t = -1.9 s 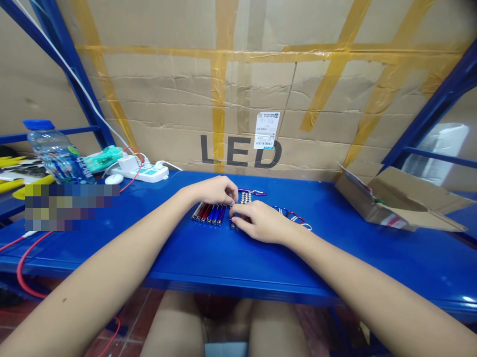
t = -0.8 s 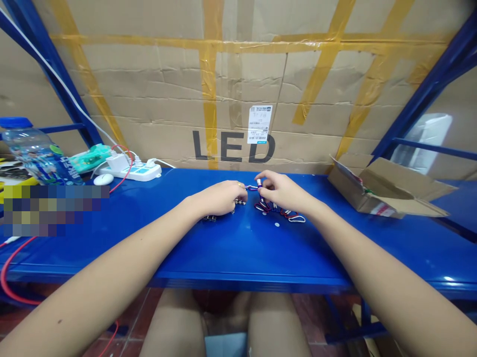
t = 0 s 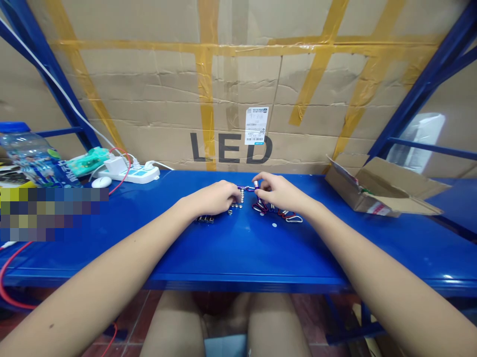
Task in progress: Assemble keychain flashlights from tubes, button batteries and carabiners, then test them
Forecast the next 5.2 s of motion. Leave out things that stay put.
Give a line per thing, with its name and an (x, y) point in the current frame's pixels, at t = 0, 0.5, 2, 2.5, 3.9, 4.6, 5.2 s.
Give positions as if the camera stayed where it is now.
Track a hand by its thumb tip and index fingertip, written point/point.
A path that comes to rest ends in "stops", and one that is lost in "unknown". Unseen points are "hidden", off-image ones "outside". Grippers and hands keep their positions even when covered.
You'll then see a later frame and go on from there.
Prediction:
blue flashlight tube: (256, 186) (251, 195) (249, 204) (248, 203) hidden (251, 206) (252, 203)
left hand: (230, 199)/(239, 206) (231, 203)/(232, 207) (244, 201)/(248, 206) (240, 201)/(251, 209) (234, 199)/(235, 204) (233, 206)/(233, 210) (248, 202)/(250, 203)
right hand: (258, 192)/(252, 185) (250, 203)/(247, 195) (251, 209)/(250, 214) (250, 210)/(246, 212) unknown

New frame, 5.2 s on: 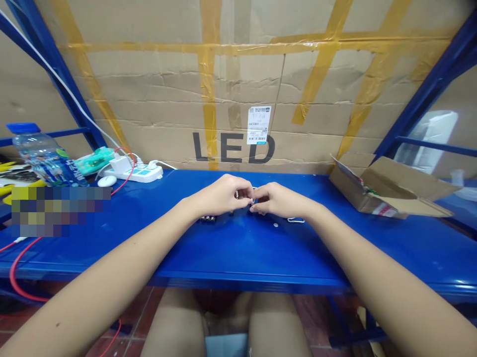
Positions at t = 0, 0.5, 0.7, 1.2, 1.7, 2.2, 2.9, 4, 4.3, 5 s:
blue flashlight tube: (253, 202) (252, 203) (253, 202) (253, 203) (253, 202) (253, 204) (247, 190) (253, 186) (252, 186) (250, 190)
left hand: (249, 202)/(251, 203) (242, 196)/(247, 199) (240, 202)/(239, 206) (242, 207)/(244, 210) (246, 196)/(249, 197) (249, 201)/(253, 203) (244, 185)/(245, 185) (250, 189)/(250, 186) (249, 184)/(246, 188) (250, 190)/(249, 200)
right hand: (253, 210)/(259, 214) (253, 210)/(256, 215) (252, 211)/(253, 214) (253, 212)/(254, 215) (253, 210)/(254, 214) (252, 209)/(256, 214) (245, 199)/(248, 203) (254, 184)/(253, 186) (252, 185)/(253, 187) (257, 189)/(254, 200)

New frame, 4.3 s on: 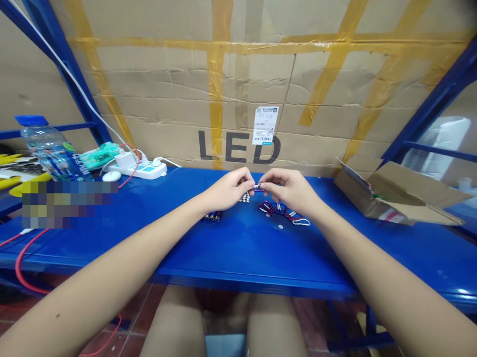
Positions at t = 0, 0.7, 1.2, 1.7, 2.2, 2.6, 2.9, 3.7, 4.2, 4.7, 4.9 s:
blue flashlight tube: (259, 186) (257, 190) (252, 193) (255, 191) (252, 194) (255, 193) (254, 193) (252, 197) (259, 197) (257, 191) (255, 191)
left hand: (256, 184)/(252, 187) (257, 190)/(255, 200) (258, 197)/(253, 200) (255, 185)/(257, 195) (260, 197)/(253, 197) (258, 196)/(255, 198) (258, 196)/(257, 198) (261, 198)/(254, 200) (258, 199)/(257, 204) (259, 192)/(257, 196) (260, 192)/(256, 194)
right hand: (259, 185)/(260, 187) (264, 189)/(260, 200) (262, 196)/(265, 207) (264, 190)/(267, 200) (267, 195)/(273, 205) (267, 195)/(273, 205) (267, 196)/(273, 206) (269, 197)/(273, 207) (265, 200)/(273, 208) (267, 194)/(276, 204) (267, 194)/(270, 205)

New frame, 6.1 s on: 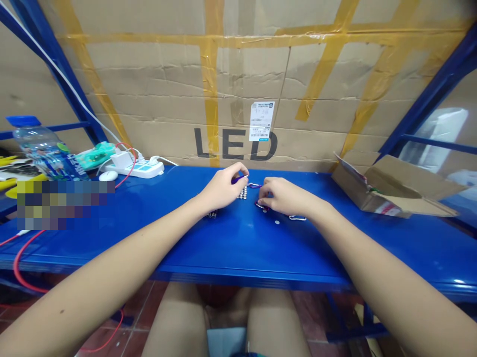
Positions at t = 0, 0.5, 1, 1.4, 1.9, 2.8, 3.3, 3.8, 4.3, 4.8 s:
blue flashlight tube: (238, 179) (242, 187) (242, 180) (243, 180) (243, 182) (243, 184) (245, 184) (247, 178) (253, 181) (250, 184)
small silver end cap: hidden (249, 187) (250, 180) (250, 180) hidden hidden hidden (253, 177) hidden hidden
blue carabiner clip: (261, 205) (255, 193) (257, 184) (257, 185) (258, 182) (256, 183) (254, 184) (263, 177) (265, 193) hidden
left hand: (246, 179)/(248, 179) (246, 190)/(252, 191) (252, 185)/(251, 187) (252, 186)/(241, 189) (254, 181)/(249, 178) (251, 183)/(249, 185) (249, 184)/(251, 185) (247, 178)/(243, 178) (252, 173)/(250, 178) (248, 164)/(256, 170)
right hand: (261, 200)/(265, 205) (259, 197)/(258, 199) (254, 180)/(260, 184) (255, 185)/(263, 184) (262, 180)/(268, 182) (257, 182)/(260, 187) (255, 184)/(257, 189) (264, 174)/(268, 178) (258, 183)/(256, 186) (253, 188)/(259, 195)

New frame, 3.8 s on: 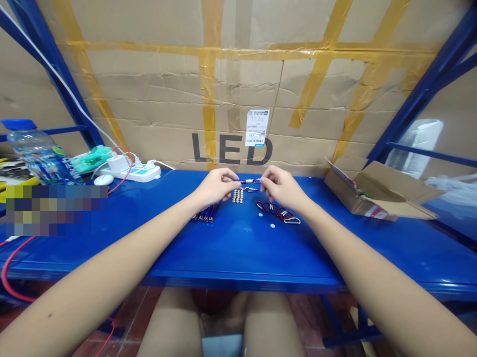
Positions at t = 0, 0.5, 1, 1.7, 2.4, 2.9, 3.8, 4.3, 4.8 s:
blue carabiner clip: (259, 181) (261, 197) hidden hidden hidden hidden hidden hidden hidden
left hand: (244, 183)/(240, 182) (249, 179)/(246, 182) (244, 170)/(252, 175) (220, 149)/(246, 167) stops
right hand: (260, 179)/(263, 182) (254, 188)/(252, 191) (250, 192)/(255, 199) (252, 191)/(253, 198) (252, 192)/(251, 197) (252, 194)/(248, 199) (252, 192)/(251, 198) (257, 184)/(255, 192) (255, 186)/(254, 196)

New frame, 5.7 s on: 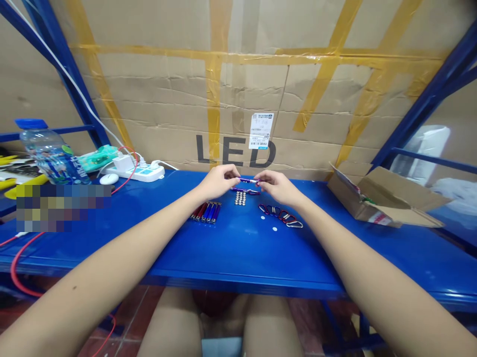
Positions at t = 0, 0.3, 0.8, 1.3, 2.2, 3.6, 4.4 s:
blue flashlight tube: (216, 213) (216, 213) (216, 213) (216, 213) (216, 213) (264, 204) (261, 194)
small silver end cap: (253, 181) (251, 182) hidden hidden (245, 188) hidden hidden
blue carabiner clip: (259, 182) (256, 184) (253, 191) (253, 191) (253, 190) (253, 190) hidden
left hand: (242, 181)/(240, 182) (236, 180)/(236, 180) (236, 185)/(240, 187) (239, 189)/(241, 189) (218, 199)/(222, 201) (236, 199)/(239, 201) (241, 206)/(245, 212)
right hand: (257, 184)/(252, 181) (258, 183)/(253, 182) (258, 186)/(251, 189) (253, 192)/(247, 190) (232, 214)/(218, 209) (270, 213)/(265, 203) (260, 203)/(260, 195)

